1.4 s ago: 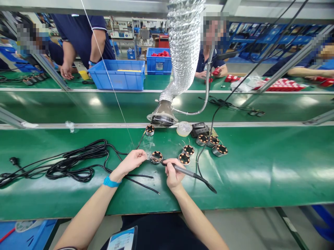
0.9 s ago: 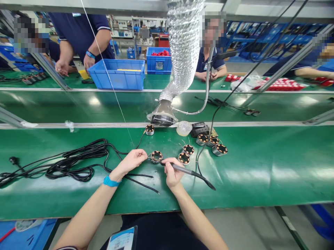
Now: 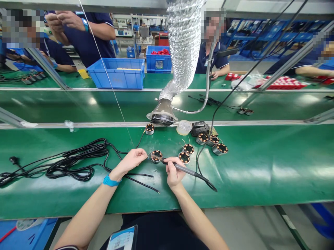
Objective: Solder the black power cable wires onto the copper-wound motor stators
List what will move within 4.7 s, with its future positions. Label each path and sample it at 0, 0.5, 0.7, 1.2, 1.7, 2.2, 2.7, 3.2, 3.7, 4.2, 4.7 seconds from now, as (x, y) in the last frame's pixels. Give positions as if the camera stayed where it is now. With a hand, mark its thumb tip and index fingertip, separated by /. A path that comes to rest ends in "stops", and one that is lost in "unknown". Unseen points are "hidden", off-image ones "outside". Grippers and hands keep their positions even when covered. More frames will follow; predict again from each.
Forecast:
soldering iron: (178, 167) (178, 167) (178, 167) (175, 165) (160, 159) (158, 161) (157, 164) (160, 163) (161, 163) (162, 163) (171, 174)
right hand: (170, 161)/(164, 162) (170, 161)/(164, 161) (169, 161)/(164, 161) (168, 161)/(163, 158) (154, 158)/(152, 149) (154, 158)/(151, 151) (153, 161)/(148, 154) (156, 161)/(153, 154) (156, 160)/(155, 153) (157, 160)/(157, 149) (166, 168)/(163, 164)

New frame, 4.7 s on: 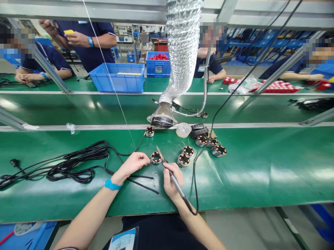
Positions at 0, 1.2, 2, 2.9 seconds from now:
soldering iron: (172, 175) (176, 180) stops
right hand: (167, 169)/(163, 165) (170, 173)/(165, 172) (171, 172)/(166, 169) (171, 172)/(166, 170)

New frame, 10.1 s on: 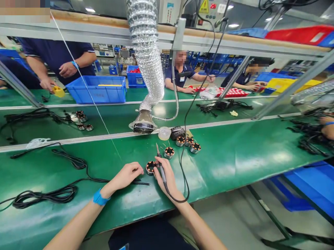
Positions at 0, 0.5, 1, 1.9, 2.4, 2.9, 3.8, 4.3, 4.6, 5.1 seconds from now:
soldering iron: (162, 171) (158, 172) (158, 171) (158, 169) (158, 170) (157, 169) (151, 161) (149, 163) (142, 169) (149, 166)
copper-wound motor stator: (151, 168) (151, 168) (150, 167) (149, 165) (149, 166) (148, 165) (145, 163) (143, 163) (139, 166) (142, 165)
black cable with small connector: (77, 162) (78, 162) (78, 162) (74, 160) (77, 161) (76, 161) (75, 160) (69, 153) (74, 154) (78, 154)
thin silver solder wire: (97, 109) (97, 109) (97, 109) (97, 109) (97, 109) (97, 109) (109, 106) (101, 105) (98, 107) (100, 109)
left hand: (143, 169)/(143, 175) (148, 175)/(143, 181) (145, 171)/(145, 176) (145, 166)/(146, 176) (129, 175)/(130, 177) (134, 184)/(132, 185) (138, 162)/(138, 159) (136, 160)/(137, 162) (137, 161)/(136, 163) (137, 168)/(136, 173)
right hand: (156, 168)/(154, 158) (153, 173)/(153, 160) (154, 170)/(153, 160) (153, 168)/(152, 159) (152, 168)/(152, 159) (151, 167)/(151, 157) (142, 159)/(144, 150) (140, 161)/(142, 154) (132, 170)/(134, 158) (141, 165)/(141, 157)

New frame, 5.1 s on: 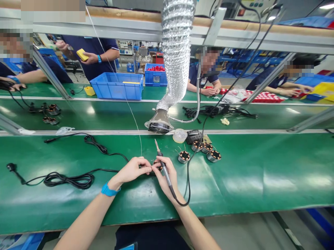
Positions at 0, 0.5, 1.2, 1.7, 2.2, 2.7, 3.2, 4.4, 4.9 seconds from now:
soldering iron: (165, 169) (168, 169) (179, 175) (179, 174) (179, 174) (162, 166) (161, 169) (178, 181) (177, 178)
left hand: (152, 169)/(151, 173) (149, 163)/(148, 164) (150, 161)/(147, 163) (149, 161)/(147, 163) (149, 161)/(147, 163) (150, 162)/(149, 164) stops
right hand: (156, 167)/(157, 158) (162, 163)/(161, 157) (168, 167)/(162, 168) (171, 167)/(166, 168) (171, 167)/(165, 167) (159, 162)/(156, 157) (156, 165)/(153, 158) (168, 174)/(164, 174) unknown

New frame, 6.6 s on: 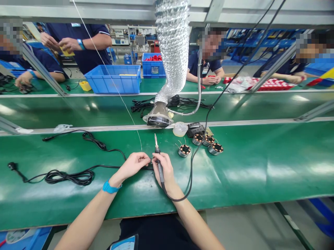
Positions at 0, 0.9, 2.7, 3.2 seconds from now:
soldering iron: (160, 165) (165, 166) (180, 177) hidden
right hand: (156, 162)/(153, 154) (160, 161)/(159, 153) (172, 170)/(167, 169) unknown

